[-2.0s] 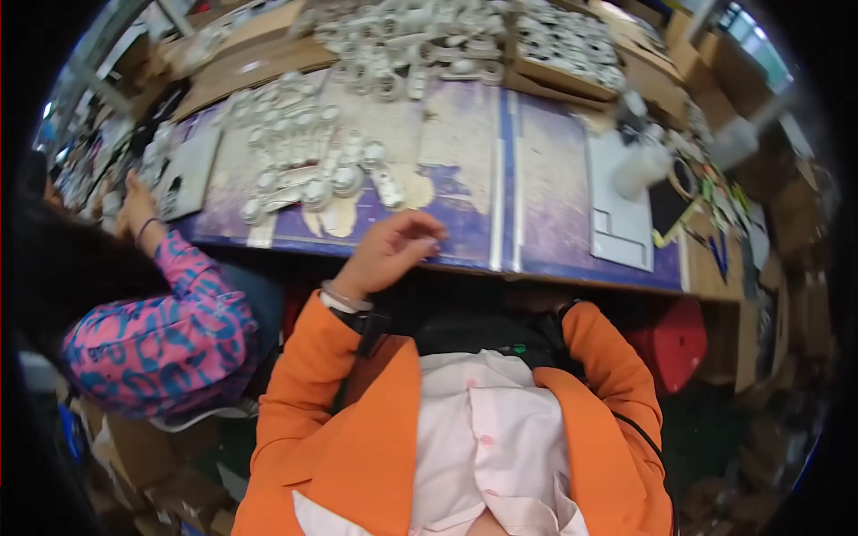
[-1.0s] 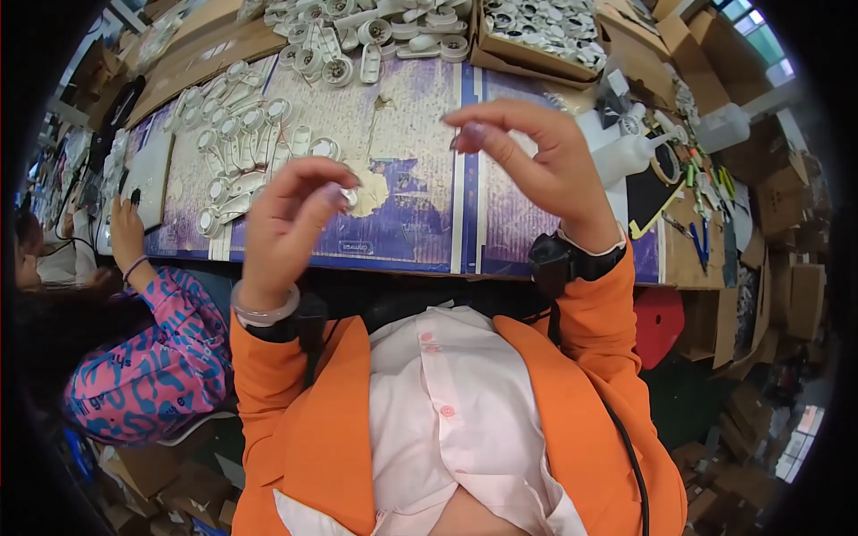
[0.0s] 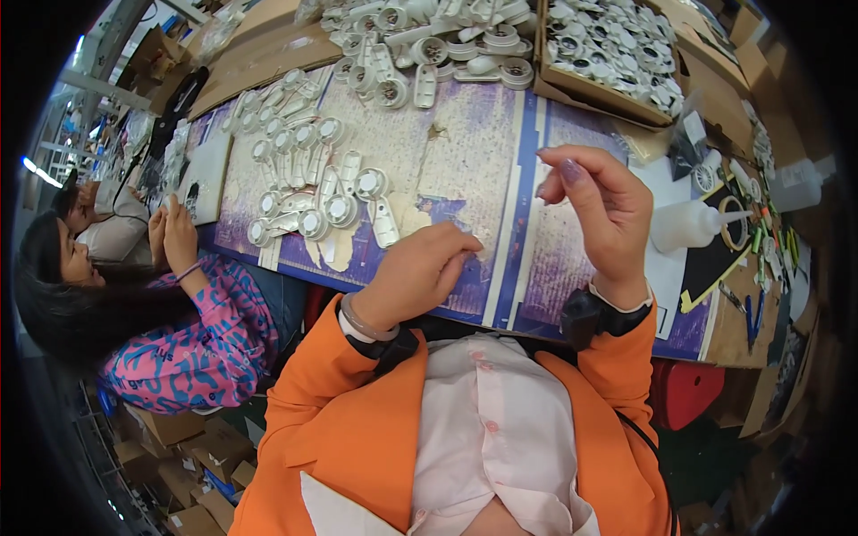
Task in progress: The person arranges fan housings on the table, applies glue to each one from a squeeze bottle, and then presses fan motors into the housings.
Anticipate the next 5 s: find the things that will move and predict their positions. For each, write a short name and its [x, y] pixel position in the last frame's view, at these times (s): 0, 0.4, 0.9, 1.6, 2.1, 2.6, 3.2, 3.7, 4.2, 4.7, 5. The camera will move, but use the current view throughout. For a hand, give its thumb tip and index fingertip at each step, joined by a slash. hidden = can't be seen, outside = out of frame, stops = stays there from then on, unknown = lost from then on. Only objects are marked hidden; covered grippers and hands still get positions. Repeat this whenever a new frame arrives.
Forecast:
pair of capped white fan housings: [277, 214] [277, 214] [277, 214] [278, 215] [267, 211] [250, 186] [248, 153] stops
left hand: [462, 258]/[470, 247] [371, 233]/[378, 219] [271, 242]/[252, 219] [272, 237]/[249, 219] [310, 219]/[291, 206] [276, 184]/[275, 179] [269, 160]/[268, 153] [310, 197]/[317, 173] [354, 225]/[344, 180] [363, 235]/[357, 198] [365, 233]/[359, 197]
right hand: [564, 172]/[540, 157] [569, 174]/[549, 162] [569, 174]/[549, 163] [559, 179]/[543, 172] [555, 180]/[537, 172] [549, 186]/[534, 179] [539, 191]/[527, 183] [538, 196]/[525, 190] [549, 201]/[539, 192] stops

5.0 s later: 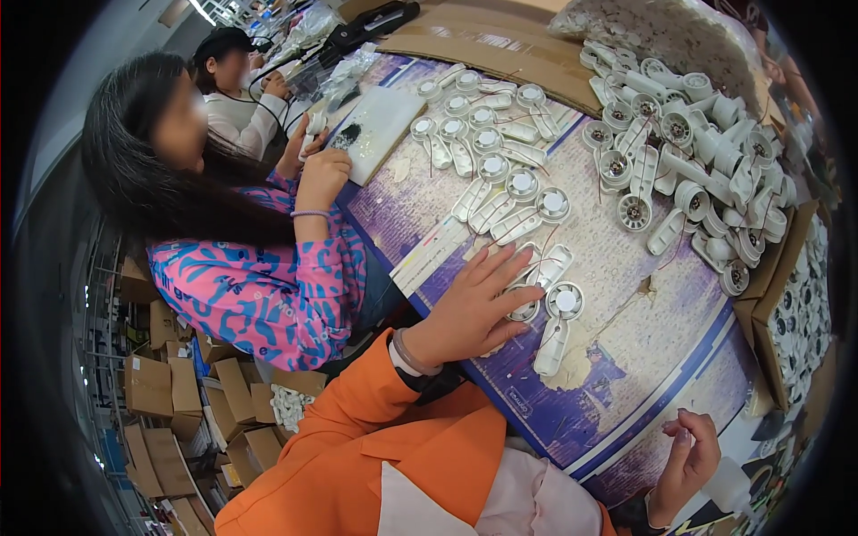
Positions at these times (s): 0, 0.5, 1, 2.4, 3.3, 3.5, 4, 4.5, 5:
pair of capped white fan housings: [528, 283] [528, 283] [527, 282] [464, 268] [415, 185] stops
capped white fan housing: [558, 326] [558, 326] [558, 326] [558, 326] [558, 326] [558, 326] [558, 326] [558, 326] [503, 293]
left hand: [520, 327]/[542, 293] [521, 328]/[541, 293] [521, 328]/[539, 292] [456, 291]/[468, 278] [393, 204]/[403, 186] [402, 208]/[407, 186] [496, 236]/[489, 212] [541, 297]/[550, 256] [504, 283]/[503, 251]

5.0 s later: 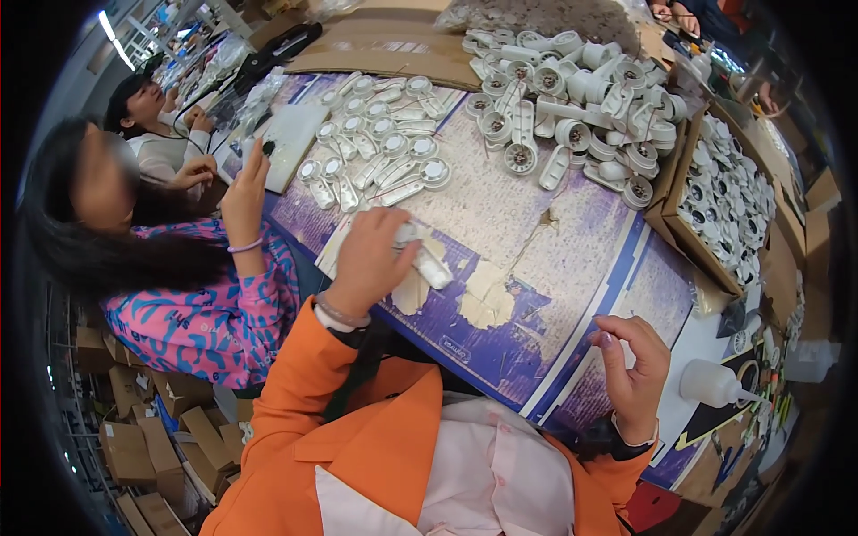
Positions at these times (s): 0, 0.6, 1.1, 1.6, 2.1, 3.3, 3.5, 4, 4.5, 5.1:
capped white fan housing: [420, 255] [360, 213] [354, 217] [354, 217] [354, 217] [354, 217] [354, 217] hidden hidden hidden
pair of white wired fan housings: hidden hidden hidden hidden hidden hidden hidden [651, 95] [644, 97] [612, 136]
left hand: [419, 246]/[412, 218] [343, 213]/[331, 198] [494, 207]/[496, 180] [591, 220]/[607, 189] unknown
right hand: [612, 340]/[606, 326] [598, 345]/[599, 331] [602, 338]/[600, 322] [611, 329]/[607, 313] [620, 318]/[613, 303] [624, 306]/[631, 279] [642, 231]/[653, 189] [634, 142]/[633, 113] [643, 142]/[636, 123] [615, 203]/[606, 193]

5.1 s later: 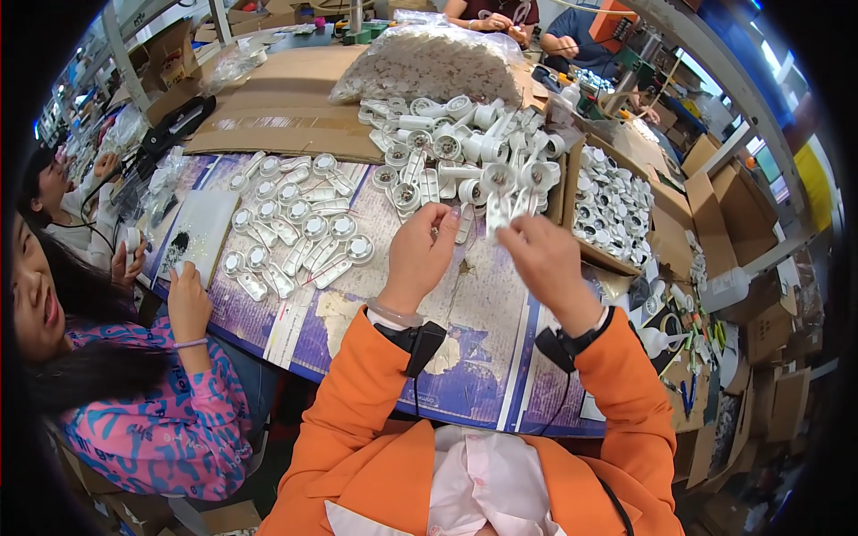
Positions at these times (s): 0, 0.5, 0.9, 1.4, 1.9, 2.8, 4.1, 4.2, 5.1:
pair of white wired fan housings: [516, 194] [492, 262] [491, 273] [493, 282] stops
white wired fan housing: hidden hidden hidden hidden hidden [509, 266] [492, 217] [491, 215] [482, 204]
white wired fan housing: hidden hidden hidden hidden hidden [547, 243] [564, 289] [564, 289] [550, 298]
left hand: [457, 218]/[452, 220] [466, 253]/[449, 239] [460, 253]/[445, 239] [461, 243]/[451, 230] [463, 246]/[454, 236] [488, 244]/[472, 200] [483, 247]/[476, 206] [483, 245]/[476, 205] [476, 236]/[464, 200]
right hand: [517, 240]/[510, 235] [496, 306]/[491, 299] [495, 316]/[492, 310] [520, 203]/[517, 177] [510, 186]/[509, 164] [544, 284]/[543, 255] [568, 307]/[569, 282] [569, 306]/[570, 282] [548, 327]/[549, 300]

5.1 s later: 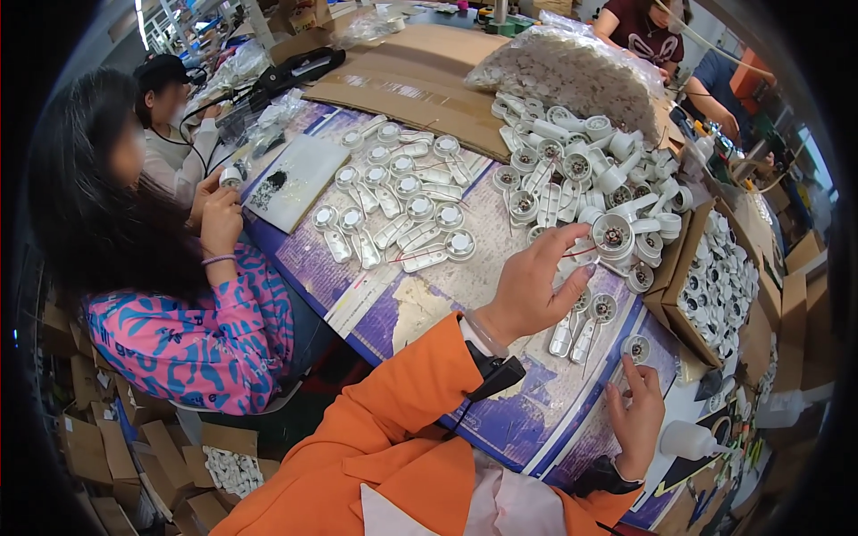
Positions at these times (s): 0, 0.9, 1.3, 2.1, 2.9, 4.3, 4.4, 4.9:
white wired fan housing: [602, 241] [603, 239] [602, 237] [596, 234] [589, 225] [583, 246] [583, 243] [576, 248]
left hand: [586, 273]/[585, 231] [585, 271]/[584, 229] [585, 273]/[584, 228] [572, 266]/[569, 223] [568, 262]/[543, 200] [572, 273]/[563, 214] [575, 273]/[566, 214] [578, 278]/[562, 214]
right hand: [616, 390]/[628, 362] [631, 379]/[643, 359] [632, 378]/[643, 358] [629, 378]/[640, 360] [631, 377]/[640, 360] [640, 378]/[643, 377] [640, 375]/[644, 386] [647, 377]/[648, 405]

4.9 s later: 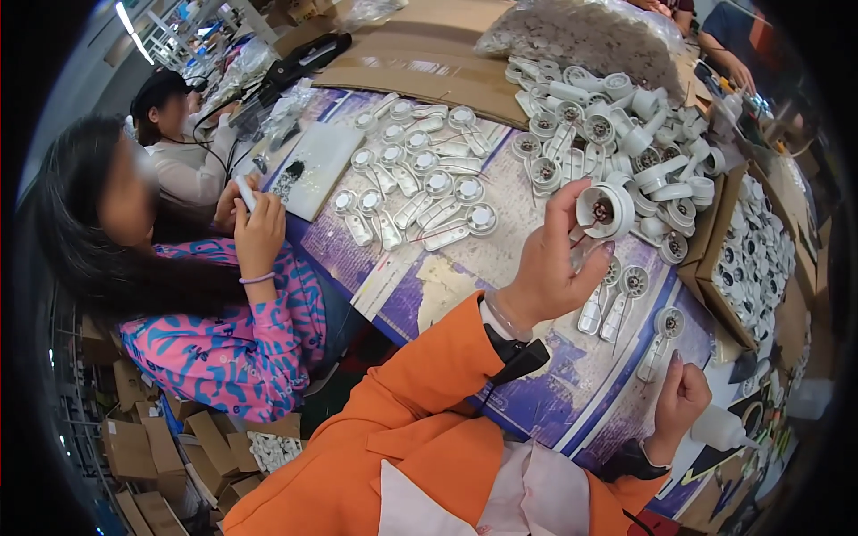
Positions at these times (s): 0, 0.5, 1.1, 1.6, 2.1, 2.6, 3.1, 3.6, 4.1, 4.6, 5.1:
white wired fan housing: [598, 218] [588, 215] [607, 215] [591, 218] [590, 264] [583, 287] stops
white wired fan housing: [569, 197] [569, 197] [569, 197] [569, 197] [569, 197] [579, 214] [574, 204] [567, 212] [573, 223] [614, 351] [682, 339]
left hand: [604, 250]/[582, 181] [588, 240]/[564, 177] [596, 238]/[571, 172] [577, 235]/[555, 175] [575, 278]/[562, 222] [581, 280]/[568, 238] [569, 234]/[565, 190] [579, 231]/[575, 194] [584, 248]/[588, 216] [594, 358]/[633, 328] [604, 272]/[615, 225]
right hand: [681, 357]/[681, 388] [674, 357]/[674, 385] [680, 365]/[680, 395] [678, 360]/[677, 389] [680, 354]/[678, 374] [663, 352]/[675, 341] [667, 351]/[675, 343] [661, 351]/[671, 341] [670, 351]/[689, 331] [610, 378]/[632, 339] [671, 344]/[701, 331]

